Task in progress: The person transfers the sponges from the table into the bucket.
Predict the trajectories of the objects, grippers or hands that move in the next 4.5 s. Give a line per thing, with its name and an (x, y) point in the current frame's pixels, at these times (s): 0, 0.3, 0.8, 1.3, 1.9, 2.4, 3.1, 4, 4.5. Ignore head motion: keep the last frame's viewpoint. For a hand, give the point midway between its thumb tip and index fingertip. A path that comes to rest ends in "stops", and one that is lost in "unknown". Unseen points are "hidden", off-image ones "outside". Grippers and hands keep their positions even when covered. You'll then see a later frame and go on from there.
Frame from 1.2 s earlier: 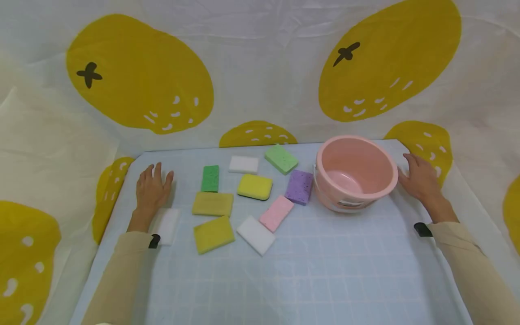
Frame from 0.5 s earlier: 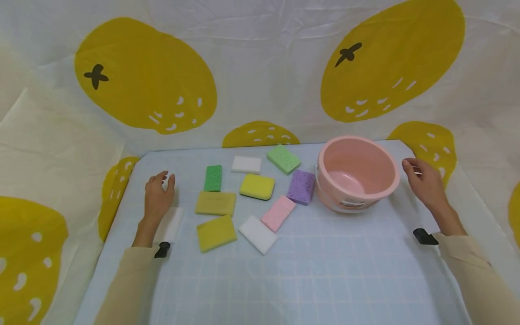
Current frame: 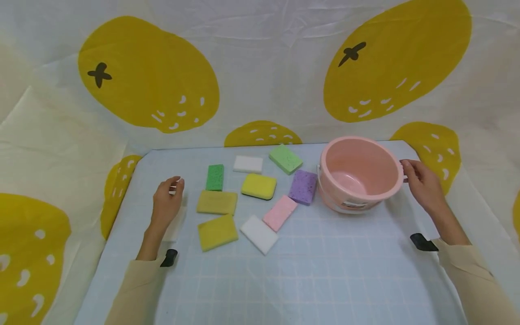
large yellow sponge: (218, 232) (218, 232) (218, 232) (218, 232) (219, 233) (219, 236) (223, 236) (232, 213) (247, 198)
left hand: (177, 179) (185, 188) (200, 209) (206, 222) (213, 228) (213, 231) (213, 228) (221, 206) (236, 193)

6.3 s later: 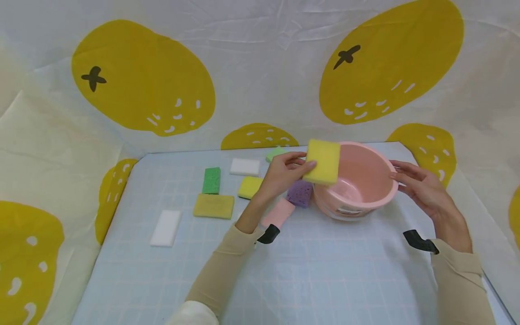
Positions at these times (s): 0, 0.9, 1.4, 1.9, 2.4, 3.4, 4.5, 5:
large yellow sponge: (322, 162) (355, 170) (361, 185) (356, 191) (354, 196) (346, 193) stops
left hand: (312, 159) (352, 167) (360, 184) (356, 189) (356, 191) (363, 175) (311, 178) (285, 185)

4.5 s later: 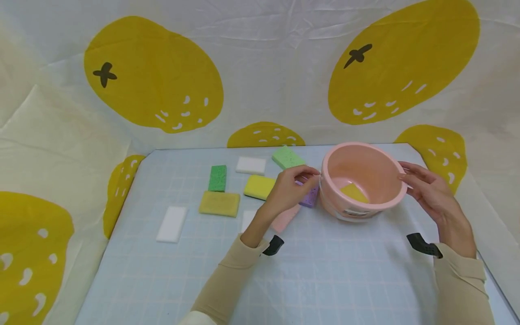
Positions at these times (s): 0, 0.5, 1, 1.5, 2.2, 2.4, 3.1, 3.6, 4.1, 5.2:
white sponge: (249, 223) (249, 223) (249, 223) (249, 223) (249, 223) (253, 227) (255, 229) (257, 228) (263, 216) (291, 190)
left hand: (319, 178) (292, 184) (267, 192) (251, 202) (246, 218) (246, 219) (248, 220) (248, 216) (253, 204) (282, 176)

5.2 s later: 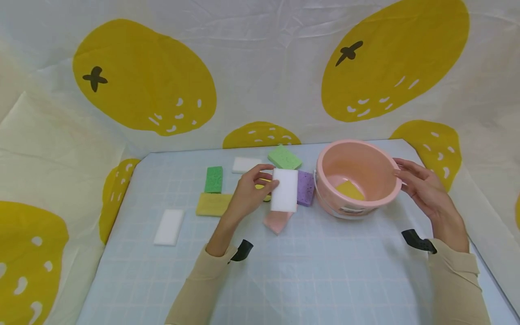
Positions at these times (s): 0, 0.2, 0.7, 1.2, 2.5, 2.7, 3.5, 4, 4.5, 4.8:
white sponge: (284, 190) (293, 185) (310, 171) (334, 163) (358, 183) (357, 186) (349, 190) stops
left hand: (276, 176) (285, 171) (304, 155) (329, 146) (363, 169) (361, 178) (366, 175) (362, 165) (344, 163) (333, 165)

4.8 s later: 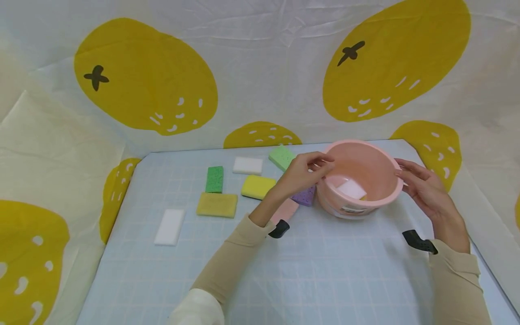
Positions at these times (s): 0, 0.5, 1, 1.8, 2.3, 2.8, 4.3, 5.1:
pink sponge: (284, 212) (284, 212) (284, 212) (284, 212) (281, 214) (284, 216) (291, 217) (303, 201)
left hand: (335, 165) (309, 173) (289, 187) (275, 207) (280, 214) (281, 216) (286, 214) (296, 197)

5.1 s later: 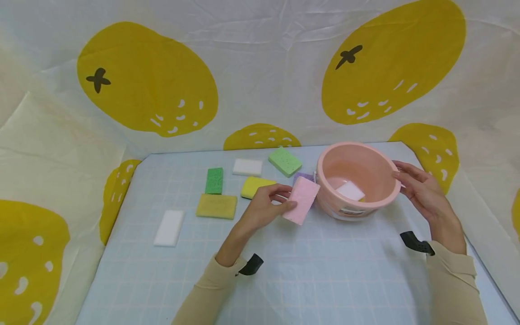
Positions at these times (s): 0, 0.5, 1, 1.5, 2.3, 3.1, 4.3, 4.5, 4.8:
pink sponge: (301, 200) (313, 184) (331, 168) (340, 159) (351, 161) (350, 167) (340, 178) stops
left hand: (295, 198) (307, 180) (324, 164) (334, 155) (347, 156) (352, 166) (348, 164) (343, 161) (332, 158)

